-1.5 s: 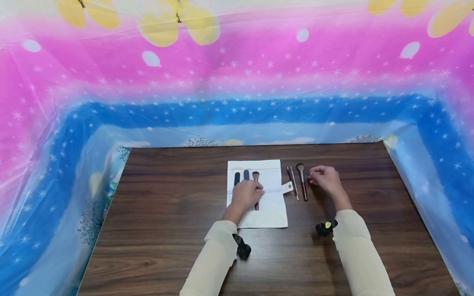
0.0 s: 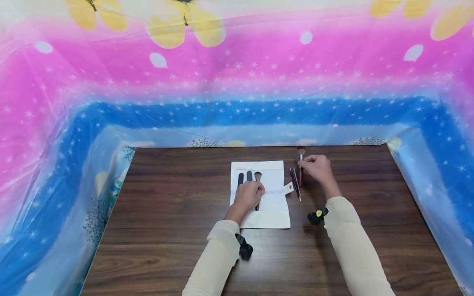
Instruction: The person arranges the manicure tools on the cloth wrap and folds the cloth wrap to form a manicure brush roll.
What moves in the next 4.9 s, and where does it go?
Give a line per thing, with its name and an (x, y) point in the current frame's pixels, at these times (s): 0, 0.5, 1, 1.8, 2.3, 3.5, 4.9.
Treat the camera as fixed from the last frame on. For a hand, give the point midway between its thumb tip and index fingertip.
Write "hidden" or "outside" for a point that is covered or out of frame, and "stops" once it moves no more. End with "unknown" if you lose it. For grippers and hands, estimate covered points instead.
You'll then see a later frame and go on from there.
fluffy red-handled brush: (301, 166) (275, 162) (268, 172) (269, 176) (267, 191) stops
right hand: (293, 162) (269, 158) (263, 168) (263, 164) (261, 179) (291, 170) (291, 177)

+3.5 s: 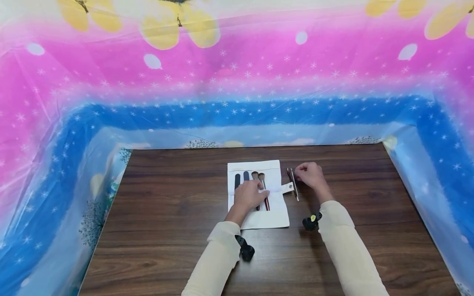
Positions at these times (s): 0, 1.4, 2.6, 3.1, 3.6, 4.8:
silver cuticle pusher: (295, 184) (298, 185) (295, 169) (278, 164) (272, 175) (272, 175)
right hand: (288, 170) (289, 177) (287, 162) (273, 157) (267, 167) (266, 167)

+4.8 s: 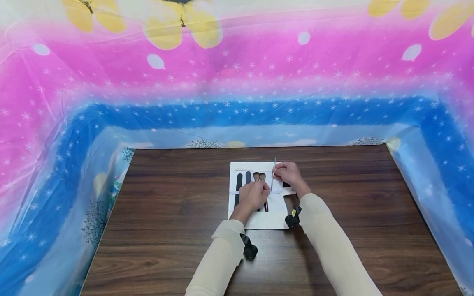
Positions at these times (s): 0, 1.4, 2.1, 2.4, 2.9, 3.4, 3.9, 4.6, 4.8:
silver cuticle pusher: (273, 175) (272, 182) (271, 184) (272, 193) stops
right hand: (268, 168) (266, 174) (266, 173) (265, 181) (266, 184) (281, 172) (286, 176) stops

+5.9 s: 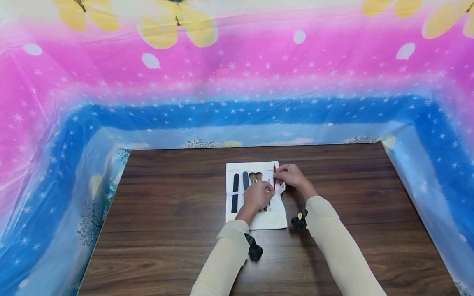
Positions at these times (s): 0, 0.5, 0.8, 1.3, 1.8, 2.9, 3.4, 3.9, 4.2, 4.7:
thin red nail brush: (274, 179) (275, 181) (275, 186) (274, 177) (274, 180) (277, 194) stops
left hand: (267, 190) (267, 190) (268, 190) (267, 190) (267, 190) (268, 189) (258, 178) (219, 170) (222, 159) (225, 168)
right hand: (268, 173) (268, 175) (268, 179) (266, 168) (266, 169) (269, 181) (275, 175) (287, 189) (283, 209) (278, 219)

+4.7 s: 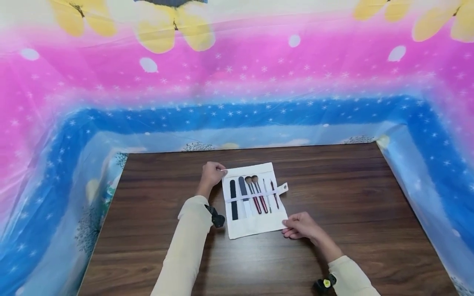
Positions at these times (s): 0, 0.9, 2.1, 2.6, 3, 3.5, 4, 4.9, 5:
white cloth wrap: (254, 199) (265, 201) (265, 199) (265, 196) (265, 193) (264, 189) (263, 190) (263, 186) (264, 186)
silver cuticle pusher: (267, 195) (263, 184) (263, 184) (263, 184) (263, 184) (263, 184) (263, 184) (263, 184) hidden
thin red nail brush: (275, 195) (263, 177) stops
left hand: (223, 169) (228, 222) (230, 212) (231, 211) (229, 207) (228, 193) (234, 192) stops
right hand: (276, 220) (287, 172) (290, 212) (292, 209) (291, 202) (291, 190) (285, 187) (284, 185) (283, 182)

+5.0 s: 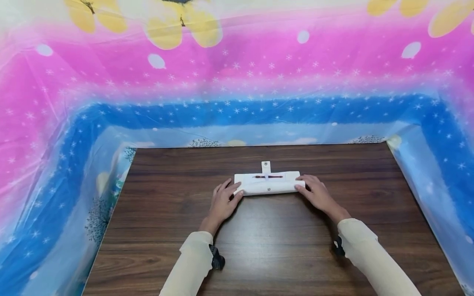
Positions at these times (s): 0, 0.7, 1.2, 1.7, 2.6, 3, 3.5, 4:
left hand: (238, 188) (237, 180) (238, 173) (255, 182) (261, 183) stops
right hand: (289, 181) (290, 178) (285, 172) (277, 178) (265, 161) (263, 170) (264, 176) (263, 176)

